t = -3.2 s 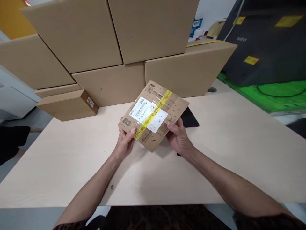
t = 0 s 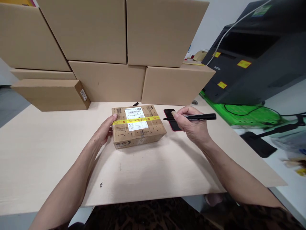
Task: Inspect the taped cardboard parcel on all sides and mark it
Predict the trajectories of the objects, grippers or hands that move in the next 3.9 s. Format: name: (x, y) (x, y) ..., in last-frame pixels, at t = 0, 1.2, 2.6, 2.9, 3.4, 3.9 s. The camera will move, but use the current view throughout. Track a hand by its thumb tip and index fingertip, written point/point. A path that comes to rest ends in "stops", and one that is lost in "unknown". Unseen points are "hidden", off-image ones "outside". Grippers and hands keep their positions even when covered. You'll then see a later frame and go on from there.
cardboard parcel with yellow tape: (138, 126) (138, 125) (130, 126) stops
black marker pen: (191, 118) (166, 146) stops
black smartphone with red edges: (173, 119) (172, 118) (156, 131) stops
left hand: (118, 114)/(122, 116) (119, 113)/(122, 117) (159, 149)/(158, 138) (158, 147)/(158, 134) stops
right hand: (168, 113)/(176, 121) (168, 125)/(177, 116) (160, 137)/(164, 125) (159, 137)/(163, 125) (160, 138)/(163, 124) (165, 136)/(166, 125)

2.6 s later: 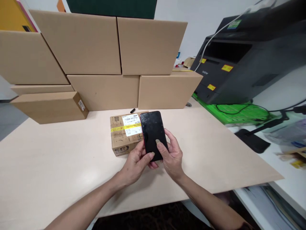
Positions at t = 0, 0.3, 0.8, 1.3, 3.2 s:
cardboard parcel with yellow tape: (128, 133) (128, 133) (128, 133) (128, 133) (135, 132)
black smartphone with red edges: (154, 135) (154, 135) (154, 135) (156, 136) (174, 122)
right hand: (158, 141)/(160, 129) (156, 141)/(160, 129) (157, 142)/(160, 128) (162, 140)/(163, 129) (158, 125)/(156, 125)

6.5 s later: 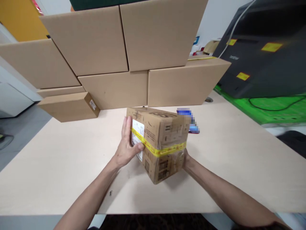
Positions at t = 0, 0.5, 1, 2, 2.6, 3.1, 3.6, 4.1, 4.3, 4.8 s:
cardboard parcel with yellow tape: (157, 142) (162, 139) (162, 141) (148, 121) (145, 129) (148, 131) (150, 125) (149, 119) (140, 120) (138, 135)
left hand: (143, 142)/(131, 117) (135, 127)/(135, 123) (132, 128)/(135, 127) (123, 126)/(126, 119) (116, 120)/(123, 130) (112, 122)/(124, 134) (129, 130)/(128, 119) (125, 129)/(123, 117) (118, 126)/(118, 119) (113, 126)/(111, 113)

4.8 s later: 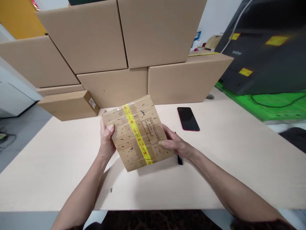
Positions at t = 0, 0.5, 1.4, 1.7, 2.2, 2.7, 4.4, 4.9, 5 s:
cardboard parcel with yellow tape: (138, 133) (149, 115) (154, 115) (148, 114) (148, 123) (145, 118) (162, 124) (157, 126) (151, 128)
left hand: (113, 124)/(110, 111) (133, 133)/(131, 117) unknown
right hand: (161, 141)/(153, 122) (163, 132)/(158, 121) (175, 120)/(174, 110) (169, 126)/(167, 110) (167, 130)/(162, 116) (158, 137)/(157, 117) (169, 133)/(169, 112) (167, 150)/(160, 123) unknown

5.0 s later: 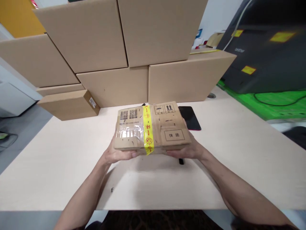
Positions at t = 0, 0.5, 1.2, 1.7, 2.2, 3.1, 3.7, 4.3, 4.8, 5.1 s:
cardboard parcel with yellow tape: (151, 128) (152, 129) (155, 120) (152, 130) (152, 134) (156, 135) (157, 135) (148, 125) (149, 117) (150, 112)
left hand: (136, 156)/(137, 134) (142, 150)/(132, 132) (137, 135)/(135, 117) (143, 140)/(138, 119) (141, 140)/(135, 118) (137, 159)/(122, 108) (148, 163)/(122, 118) (142, 145)/(142, 139) unknown

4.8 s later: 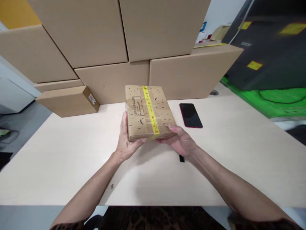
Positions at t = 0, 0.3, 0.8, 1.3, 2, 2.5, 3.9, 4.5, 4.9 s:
cardboard parcel with yellow tape: (150, 114) (151, 109) (148, 113) (146, 128) (156, 125) (145, 121) (151, 125) (152, 125) (153, 130)
right hand: (166, 125)/(160, 122) (165, 128)/(160, 121) (163, 134)/(161, 116) (162, 139)/(159, 114) unknown

